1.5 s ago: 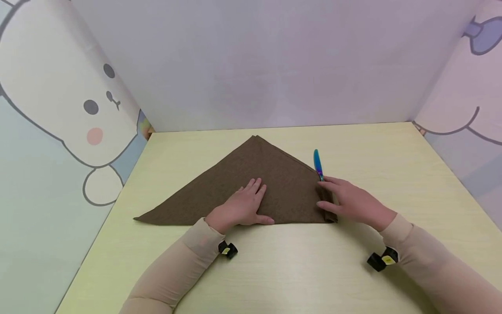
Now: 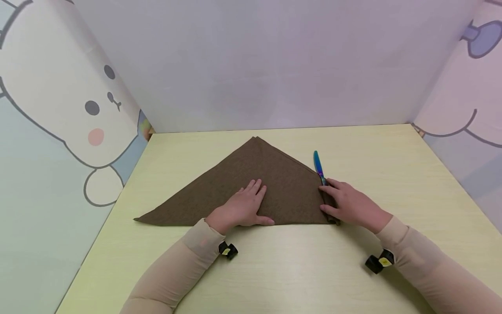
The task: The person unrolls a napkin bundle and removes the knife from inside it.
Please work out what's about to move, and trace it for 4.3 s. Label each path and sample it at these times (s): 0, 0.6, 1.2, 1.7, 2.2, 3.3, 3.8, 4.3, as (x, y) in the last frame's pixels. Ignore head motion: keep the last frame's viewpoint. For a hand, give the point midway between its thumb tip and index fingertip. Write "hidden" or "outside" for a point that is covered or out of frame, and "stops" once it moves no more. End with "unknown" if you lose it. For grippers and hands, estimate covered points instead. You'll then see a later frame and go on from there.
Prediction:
iridescent table knife: (321, 174) (322, 175) (324, 175) (325, 176) (327, 176) (331, 178) stops
right hand: (324, 199) (328, 198) (330, 197) (331, 197) (332, 197) (337, 198) (330, 198) (334, 201)

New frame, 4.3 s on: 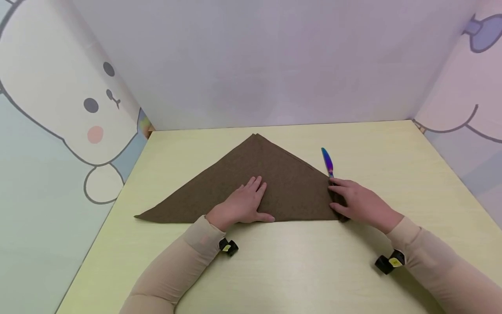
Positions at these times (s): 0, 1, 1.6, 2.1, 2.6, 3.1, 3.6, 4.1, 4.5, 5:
right hand: (334, 198) (342, 196) (344, 195) (348, 198) (352, 199) (348, 201) (344, 211) (346, 215) (350, 209) (354, 205)

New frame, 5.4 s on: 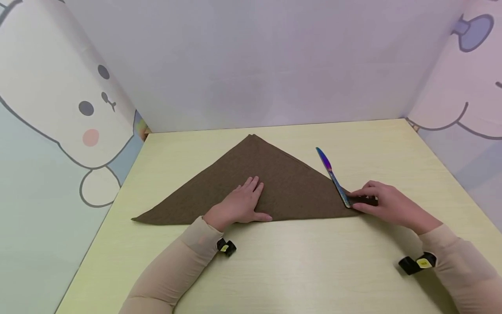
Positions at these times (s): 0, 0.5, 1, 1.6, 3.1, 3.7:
right hand: (356, 204) (365, 206) (378, 211) (371, 201) (343, 199) (343, 194)

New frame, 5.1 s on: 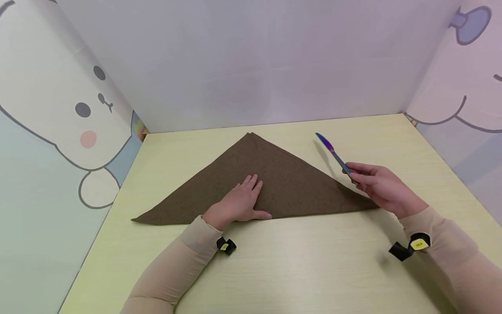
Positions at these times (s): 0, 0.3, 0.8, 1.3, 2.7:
iridescent table knife: (337, 157) (348, 152) (348, 155) (345, 155) (344, 156)
right hand: (350, 170) (359, 165) (358, 167) (355, 171) (352, 173)

